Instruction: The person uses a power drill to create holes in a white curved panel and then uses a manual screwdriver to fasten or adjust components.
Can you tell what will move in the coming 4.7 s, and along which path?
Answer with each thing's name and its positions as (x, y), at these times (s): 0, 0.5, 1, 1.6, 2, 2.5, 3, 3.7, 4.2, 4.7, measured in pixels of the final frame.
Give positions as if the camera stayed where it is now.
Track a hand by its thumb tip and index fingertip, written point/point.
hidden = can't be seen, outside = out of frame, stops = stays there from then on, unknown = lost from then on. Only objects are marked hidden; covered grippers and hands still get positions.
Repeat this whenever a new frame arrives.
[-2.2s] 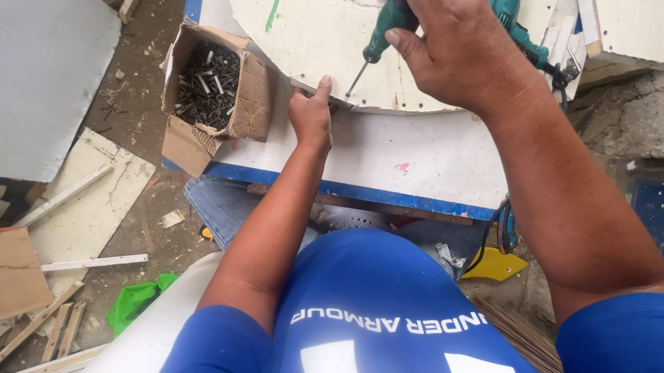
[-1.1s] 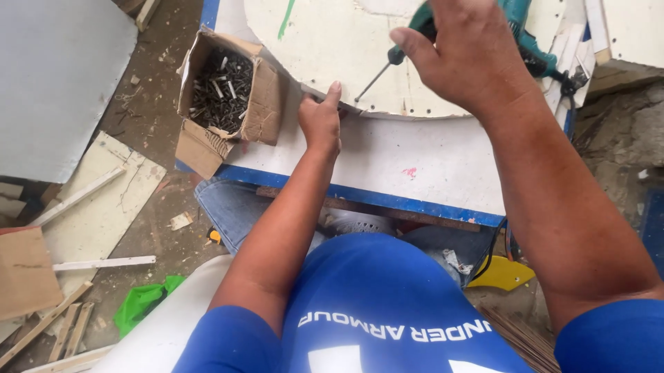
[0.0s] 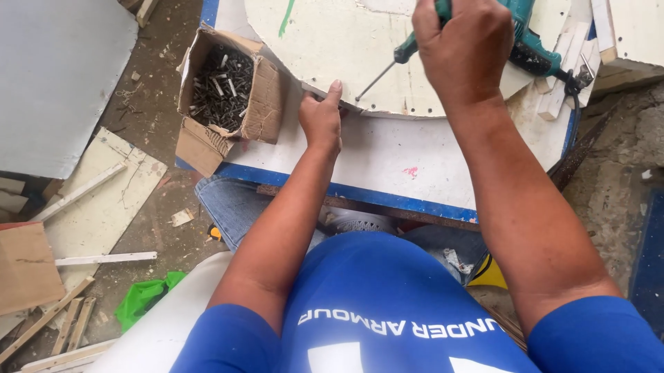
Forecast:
green-handled screwdriver: (405, 52) (393, 60) (403, 51) (411, 57) (395, 65) (383, 74) (408, 70) (480, 115) (459, 112) (466, 128)
small dark screw: (357, 99) (359, 98) (360, 98) (357, 98) (358, 97) (358, 98) (359, 100) (369, 113) stops
left hand: (338, 82)/(333, 87) (338, 81)/(334, 92) (339, 79)/(335, 85) (336, 81)/(333, 84) (338, 81)/(332, 92) (338, 81)/(333, 88) (339, 82)/(334, 92) (338, 98)/(325, 135) (204, 75)/(206, 69) (206, 58)/(213, 53)
right hand: outside/(447, 23) (408, 53)/(391, 31) (411, 22)/(417, 7) (428, 0)/(444, 16) (390, 40)/(393, 58) (384, 29)/(374, 62) outside (509, 99)/(519, 80) (481, 87)/(488, 78) (451, 113)/(455, 109)

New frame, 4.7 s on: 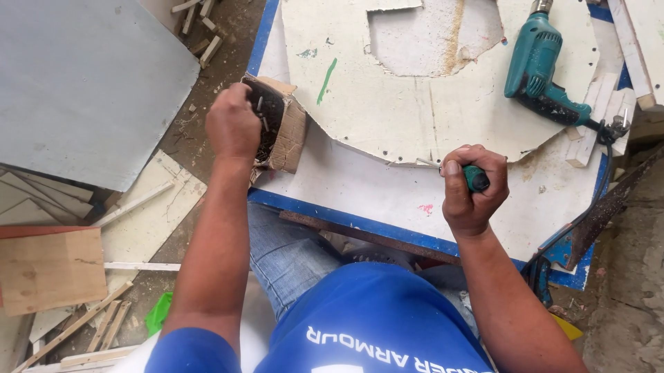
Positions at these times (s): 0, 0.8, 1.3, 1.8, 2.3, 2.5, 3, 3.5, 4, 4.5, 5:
green-handled screwdriver: (467, 174) (465, 156) (463, 154) (461, 156) (460, 157) (459, 156) (454, 153) (390, 113) (369, 106) (364, 101) (364, 110)
small dark screw: hidden (337, 135) (331, 120) hidden hidden hidden hidden (344, 140) hidden hidden hidden
left hand: (246, 101)/(252, 98) (331, 124)/(341, 130) (322, 109)/(320, 118) (341, 118)/(347, 104) (346, 127)/(351, 123) (351, 133)/(354, 133) (352, 139)/(353, 140) (347, 141)/(351, 126) (347, 137)/(348, 136) (358, 143)/(350, 131) (354, 138)/(352, 134)
right hand: (452, 159)/(457, 156) (489, 133)/(495, 127) (481, 129)/(485, 125) (479, 133)/(484, 128) (478, 134)/(483, 129) (478, 134)/(483, 129) (461, 129)/(467, 126) (417, 57)/(404, 72) (385, 49)/(377, 68) (399, 55)/(373, 54) (338, 101)/(386, 84)

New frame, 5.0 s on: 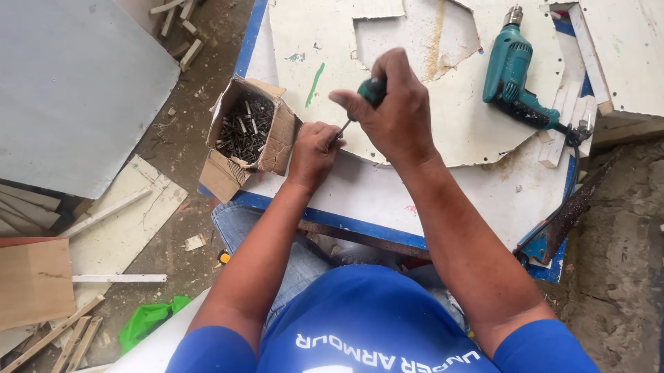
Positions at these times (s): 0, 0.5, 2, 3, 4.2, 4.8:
left hand: (343, 139)/(341, 135) (337, 136)/(336, 142) (339, 136)/(340, 133) (338, 138)/(337, 136) (361, 131)/(354, 112) (364, 122)/(363, 113)
right hand: (333, 98)/(379, 84) (356, 91)/(366, 62) (354, 112)/(335, 69) (350, 108)/(347, 82) (341, 102)/(356, 71) (355, 94)/(355, 87)

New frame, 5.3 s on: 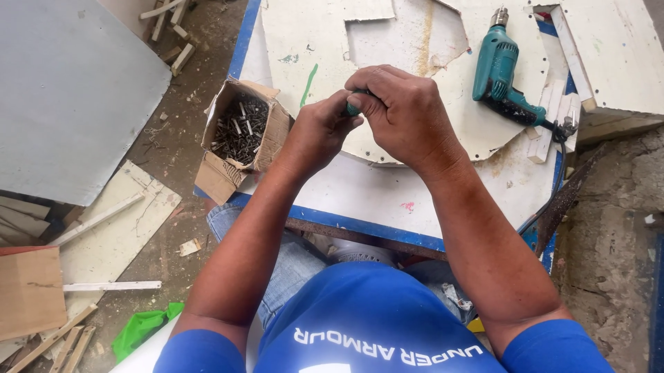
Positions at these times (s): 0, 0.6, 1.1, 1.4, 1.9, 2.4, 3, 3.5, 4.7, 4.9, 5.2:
green-handled screwdriver: (354, 106) (356, 92) (352, 100) (353, 94) (371, 93) (335, 88) (349, 104) (348, 114) hidden hidden hidden
left hand: (357, 121)/(354, 110) (372, 117)/(368, 92) (367, 99)/(368, 101) (370, 94)/(359, 100) (389, 101)/(363, 80) (382, 109)/(368, 81) (375, 135)/(367, 111) (372, 140)/(364, 130) (344, 94)/(352, 85) (364, 126)/(367, 133) (345, 115)/(345, 113)
right hand: (347, 90)/(351, 94) (337, 96)/(378, 81) (358, 107)/(334, 88) (348, 112)/(343, 68) (334, 105)/(328, 57) (302, 84)/(290, 66) (319, 79)/(296, 64) (316, 86)/(302, 64) (356, 38)/(343, 31) (323, 107)/(307, 92) (341, 45)/(325, 35)

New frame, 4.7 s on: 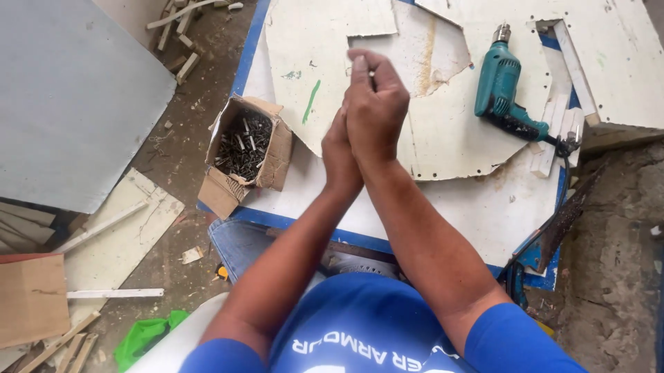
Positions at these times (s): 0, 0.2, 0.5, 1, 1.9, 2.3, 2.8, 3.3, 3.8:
left hand: (347, 112)/(355, 102) (367, 143)/(370, 150) (348, 131)/(348, 128) (362, 127)/(353, 136) (385, 141)/(376, 147) (357, 137)/(348, 142) (356, 127)/(352, 132) (354, 117)/(346, 121) (357, 128)/(347, 134)
right hand: (359, 62)/(347, 55) (326, 130)/(311, 115) (344, 70)/(329, 60) (350, 67)/(337, 61) (359, 68)/(348, 59) (342, 83)/(322, 73) (357, 66)/(338, 51) (355, 76)/(343, 63) (353, 75)/(339, 60)

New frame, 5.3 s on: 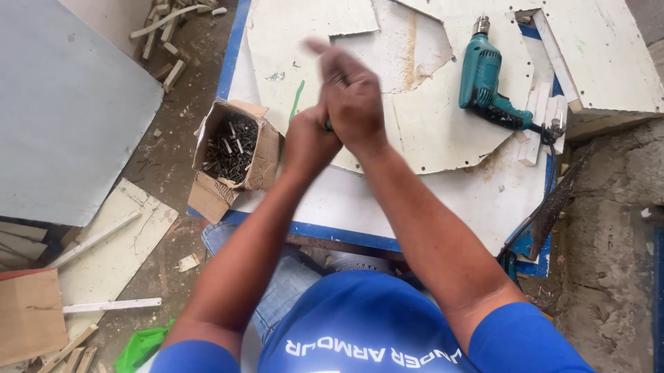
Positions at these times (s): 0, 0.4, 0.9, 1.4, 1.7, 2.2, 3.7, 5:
green-handled screwdriver: (329, 124) (329, 119) (329, 112) (329, 105) hidden hidden hidden hidden
left hand: (335, 128)/(328, 139) (325, 122)/(321, 128) (337, 128)/(335, 139) (350, 130)/(349, 140) (345, 137)/(339, 143) (361, 138)/(357, 131) (348, 113)/(349, 121) (341, 124)/(346, 125)
right hand: (323, 59)/(308, 44) (291, 120)/(273, 109) (291, 128)/(272, 112) (297, 114)/(273, 93) (309, 86)/(296, 77) (315, 75)/(300, 71) (328, 65)/(312, 58) (291, 83)/(277, 67)

